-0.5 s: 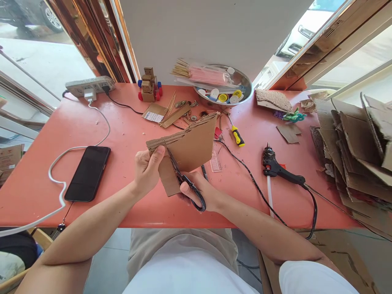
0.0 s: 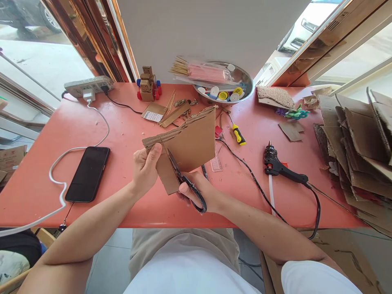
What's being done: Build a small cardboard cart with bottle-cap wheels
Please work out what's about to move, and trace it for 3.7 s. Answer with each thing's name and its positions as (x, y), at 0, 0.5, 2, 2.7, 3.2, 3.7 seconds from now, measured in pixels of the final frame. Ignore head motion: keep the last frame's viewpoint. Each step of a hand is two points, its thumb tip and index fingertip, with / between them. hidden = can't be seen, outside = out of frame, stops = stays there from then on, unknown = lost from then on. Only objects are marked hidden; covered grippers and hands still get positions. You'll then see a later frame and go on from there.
left hand: (164, 143)/(150, 165) (162, 144)/(148, 165) (165, 143)/(145, 165) (159, 138)/(150, 158) (159, 131)/(154, 151) unknown
right hand: (178, 187)/(182, 194) (174, 186)/(181, 193) (171, 183)/(181, 192) (173, 175)/(183, 188) (185, 177)/(174, 200) (178, 180)/(182, 189)

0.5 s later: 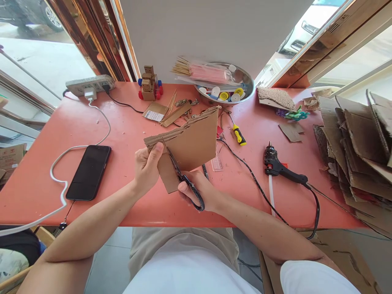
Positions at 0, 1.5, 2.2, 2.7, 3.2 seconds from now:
left hand: (165, 143)/(149, 164) (168, 142)/(147, 164) (161, 137)/(152, 157) (161, 130)/(156, 150) unknown
right hand: (176, 185)/(182, 192) (173, 181)/(182, 191) (175, 174)/(184, 187) (188, 175)/(175, 198) (180, 178)/(183, 188)

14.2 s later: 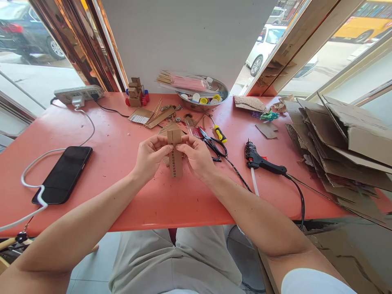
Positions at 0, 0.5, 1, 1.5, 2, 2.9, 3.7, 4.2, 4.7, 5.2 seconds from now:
narrow printed cardboard strip: (175, 154) (174, 152) (173, 153) (177, 155) (183, 156) (171, 163) (177, 146) (176, 146) (175, 148) (173, 149)
left hand: (176, 147)/(170, 144) (174, 146)/(170, 142) (173, 147)/(171, 145) (175, 149)/(166, 148) (175, 138)/(174, 147) (181, 146)/(179, 158) (191, 156)/(178, 158) (191, 149)/(176, 158) (189, 147)/(172, 160) (186, 151)/(170, 162)
right hand: (170, 145)/(176, 145) (171, 147)/(175, 146) (172, 149)/(173, 145) (169, 147)/(178, 147) (171, 144)/(184, 145) (164, 148)/(166, 147) (170, 143)/(175, 138) (170, 144)/(174, 139) (167, 145)/(173, 145) (169, 143)/(176, 149)

